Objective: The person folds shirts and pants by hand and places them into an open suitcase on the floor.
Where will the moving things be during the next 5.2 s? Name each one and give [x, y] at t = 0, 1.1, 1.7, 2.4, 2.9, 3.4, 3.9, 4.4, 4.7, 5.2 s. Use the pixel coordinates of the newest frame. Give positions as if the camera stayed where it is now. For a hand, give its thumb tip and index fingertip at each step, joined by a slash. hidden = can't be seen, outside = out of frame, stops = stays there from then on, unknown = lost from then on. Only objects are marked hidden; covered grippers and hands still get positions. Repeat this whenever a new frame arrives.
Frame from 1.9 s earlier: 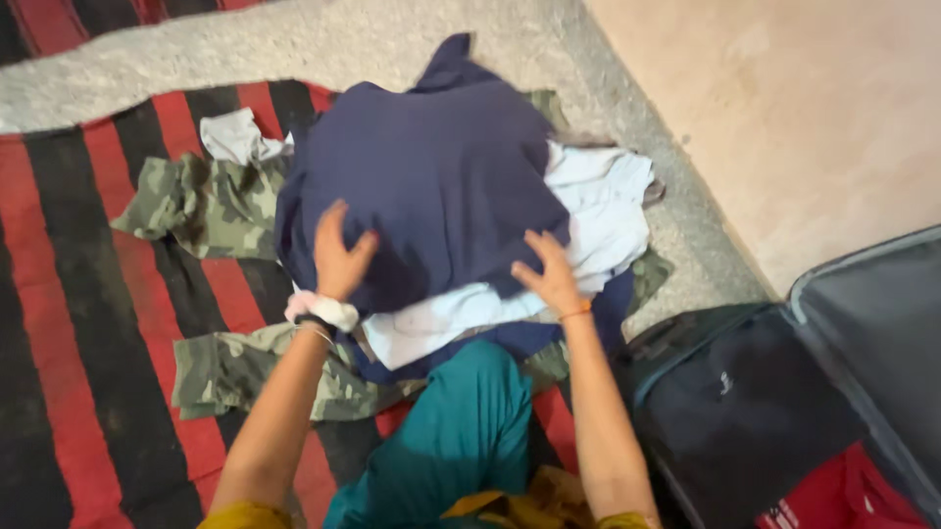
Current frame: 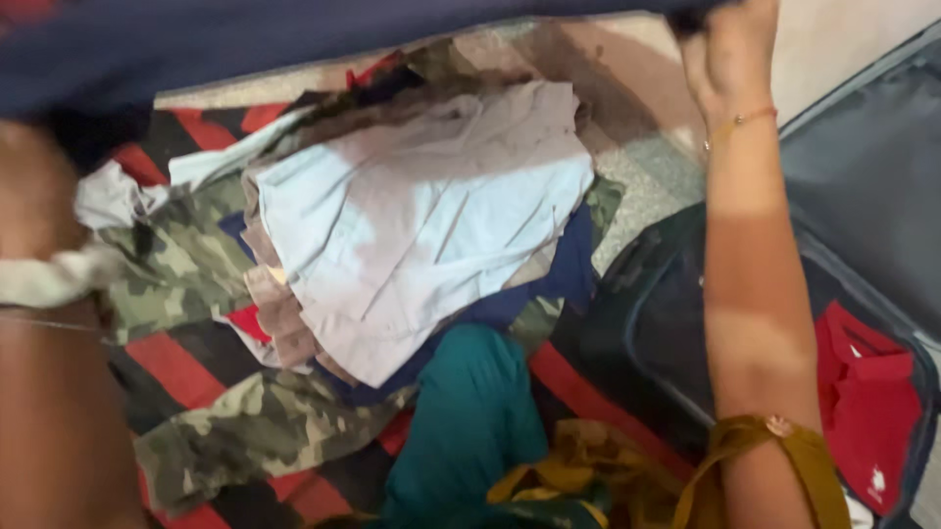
navy blue t-shirt: [338, 32] [412, 194] [409, 185] [403, 157] [399, 157] [399, 151] [396, 173] [400, 191] [404, 188] [396, 177]
left hand: [79, 162]/[94, 107] [257, 364]/[273, 329] [254, 319]/[253, 306] [255, 240]/[253, 236] [254, 249]/[257, 246] [245, 252]/[254, 257] [213, 290]/[225, 301] [240, 300]/[219, 298] [269, 263]/[267, 253] [257, 248]/[248, 246]
right hand: [689, 41]/outside [615, 264]/[630, 255] [622, 233]/[632, 224] [582, 202]/[593, 194] [580, 202]/[592, 197] [596, 178]/[600, 173] [611, 185]/[615, 183] [600, 200]/[607, 207] [597, 192]/[604, 206] [585, 198]/[600, 217]

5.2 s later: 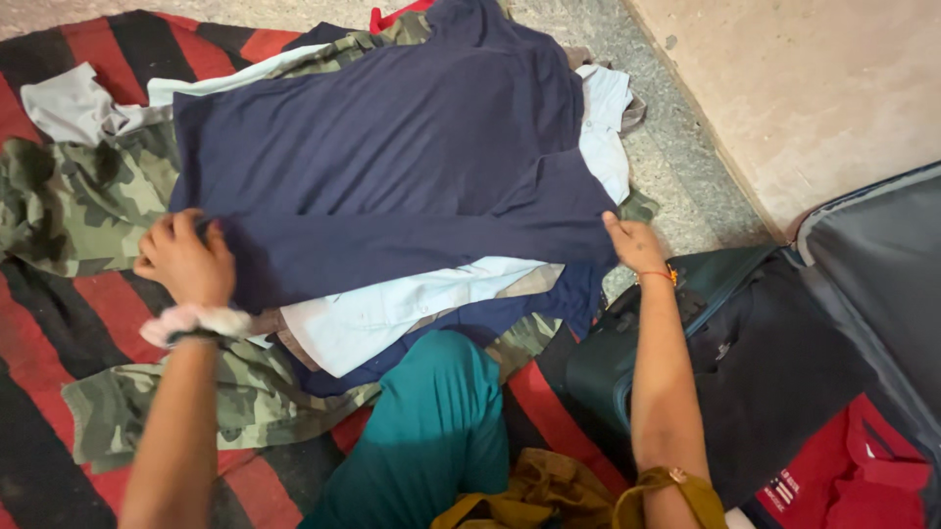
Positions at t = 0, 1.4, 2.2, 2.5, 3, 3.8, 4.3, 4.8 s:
left hand: [215, 232]/[205, 228] [301, 303]/[269, 280] [298, 300]/[266, 276] [297, 300]/[265, 277] [296, 302]/[264, 281] [228, 282]/[167, 257] [200, 246]/[192, 246] [198, 306]/[206, 293]
right hand: [608, 220]/[620, 242] [582, 180]/[577, 170] [591, 221]/[612, 204] [592, 216]/[611, 201] [616, 190]/[617, 191] [598, 225]/[605, 234] [602, 212]/[598, 222] [615, 209]/[613, 221]

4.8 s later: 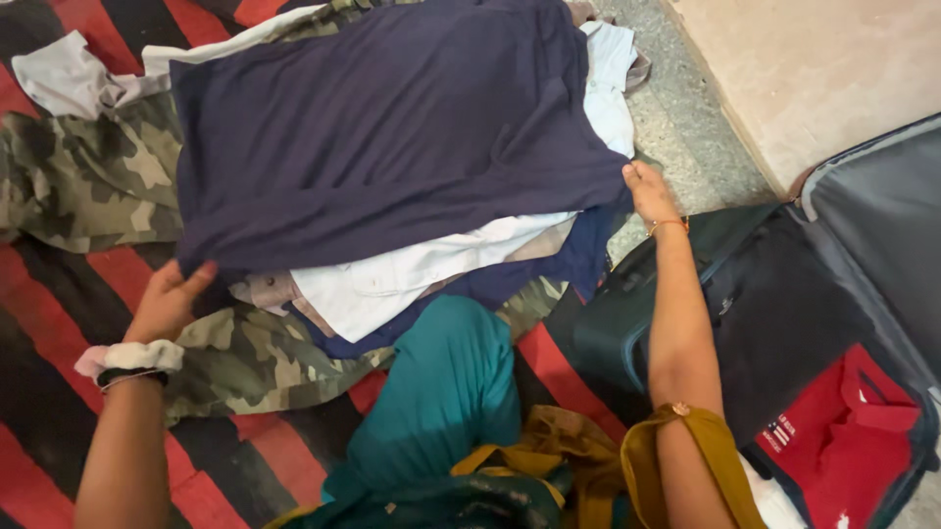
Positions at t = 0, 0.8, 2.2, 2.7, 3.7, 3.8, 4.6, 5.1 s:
left hand: [212, 273]/[219, 260] [192, 255]/[195, 257] [493, 132]/[497, 116] [511, 116]/[490, 102] [482, 311]/[467, 266] [470, 345]/[452, 306] [525, 403]/[523, 389] [532, 409]/[526, 399]
right hand: [623, 169]/[620, 182] [607, 185]/[626, 191] [604, 184]/[600, 180] [574, 193]/[570, 179] [560, 213]/[565, 190] [573, 213]/[579, 186] [527, 424]/[527, 410] [530, 429]/[530, 417]

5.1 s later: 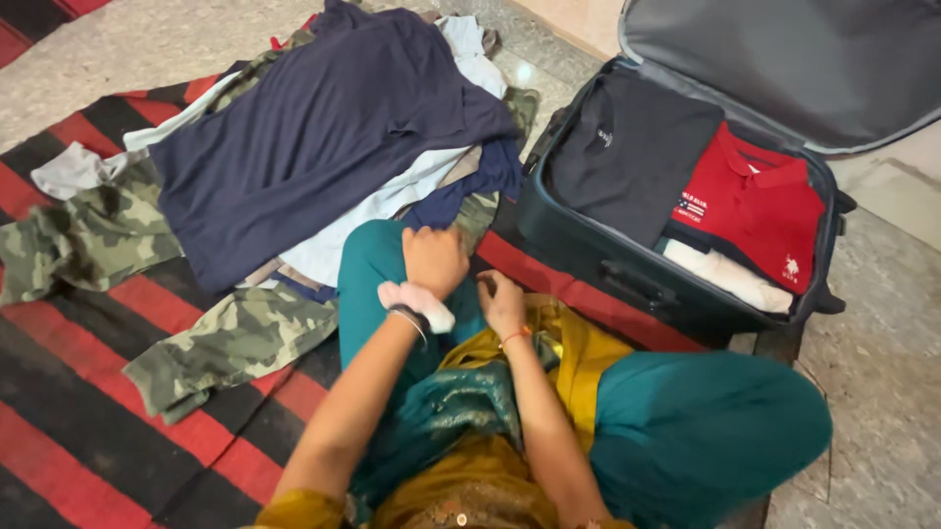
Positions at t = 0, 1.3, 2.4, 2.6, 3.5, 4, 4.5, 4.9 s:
navy blue t-shirt: [324, 144] [307, 150] [317, 137] [323, 142] [355, 148] [359, 156] [358, 157] [362, 164]
left hand: [457, 244]/[454, 243] [398, 140]/[385, 124] [363, 145]/[344, 133] [251, 142]/[239, 123] [211, 189]/[208, 181] [230, 201]/[218, 186] stops
right hand: [479, 282]/[478, 276] [432, 124]/[432, 115] [406, 180]/[411, 160] [409, 207]/[410, 193] [388, 169]/[390, 164] [314, 50]/[316, 31] [342, 35]/[356, 20] [334, 56]/[328, 18]

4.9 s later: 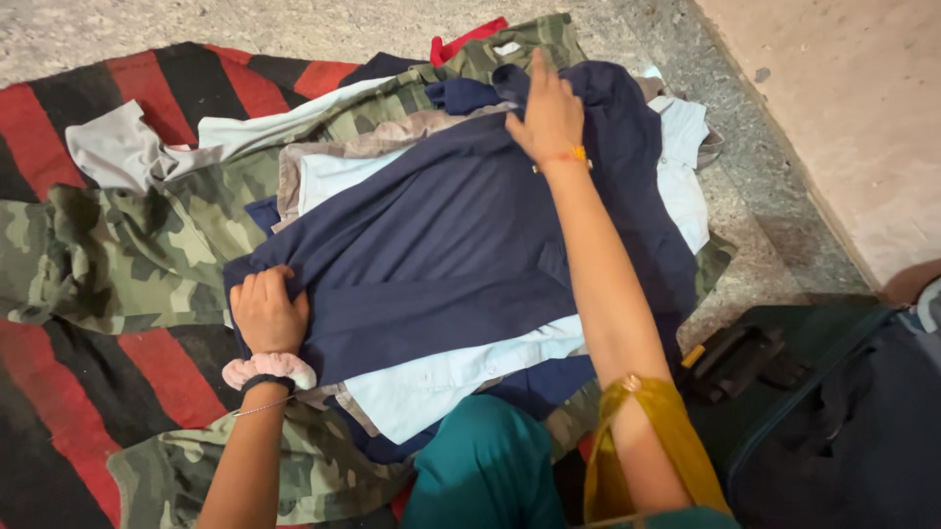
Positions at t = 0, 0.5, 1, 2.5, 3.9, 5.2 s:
navy blue t-shirt: [478, 235] [481, 234] [444, 262] [454, 256] [445, 242] [443, 284]
left hand: [299, 289]/[290, 274] [296, 290]/[286, 270] [184, 247]/[186, 230] [235, 245]/[232, 234] [228, 228]/[151, 176] [538, 342]/[545, 319]
right hand: [519, 115]/[538, 64] [679, 163]/[671, 148] [653, 210]/[657, 195] [615, 257]/[641, 245] [661, 129]/[652, 127] [575, 285]/[588, 270]

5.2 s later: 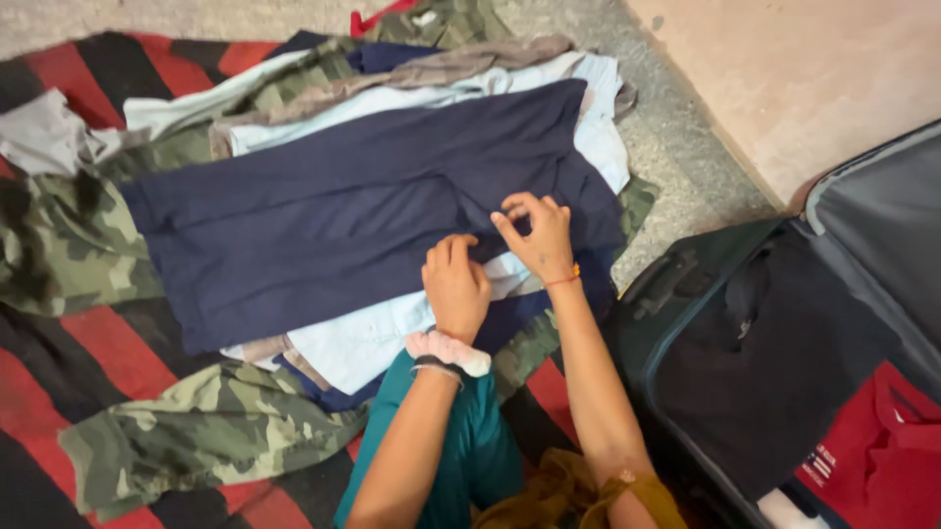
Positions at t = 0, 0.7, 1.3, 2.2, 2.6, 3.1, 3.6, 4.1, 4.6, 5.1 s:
navy blue t-shirt: [375, 217] [370, 214] [369, 221] [368, 217] [378, 205] [378, 205] [371, 209] [380, 209] [407, 227] [463, 200]
left hand: [471, 263]/[473, 240] [468, 259]/[468, 232] [480, 210]/[482, 202] [475, 194]/[472, 182] [445, 177]/[421, 145] [170, 219]/[140, 209] [162, 196]/[142, 192] [121, 192]/[95, 185] [105, 156]/[23, 123] [353, 141]/[313, 114]
right hand: [501, 212]/[511, 199] [481, 226]/[483, 211] [544, 215]/[557, 205] [567, 192]/[562, 190] [525, 149]/[527, 137] [274, 317]/[265, 287] [217, 356]/[201, 331] [211, 344]/[207, 330] [312, 293]/[305, 286] [473, 299]/[485, 277]

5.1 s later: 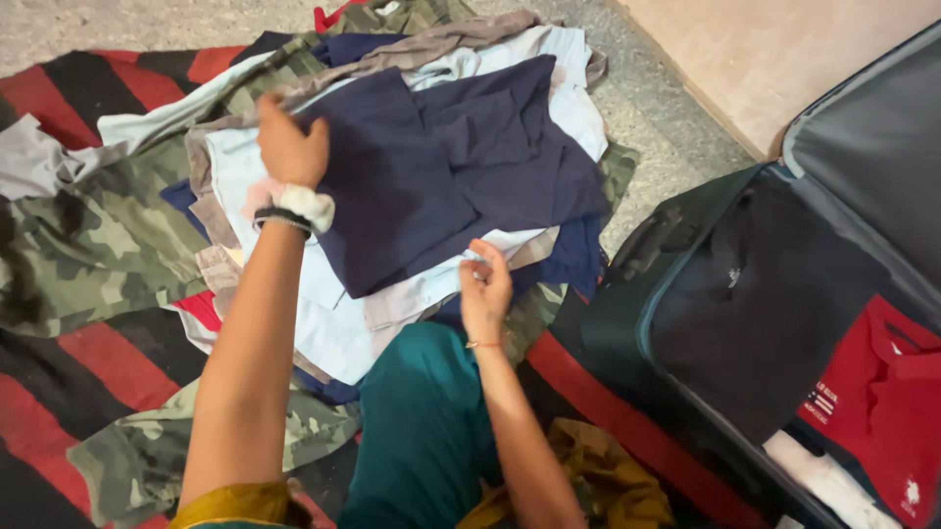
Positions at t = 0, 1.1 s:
navy blue t-shirt: [441, 169] [441, 143]
left hand: [322, 116]/[277, 91] [353, 44]/[347, 39]
right hand: [459, 262]/[469, 240] [421, 231]/[432, 215]

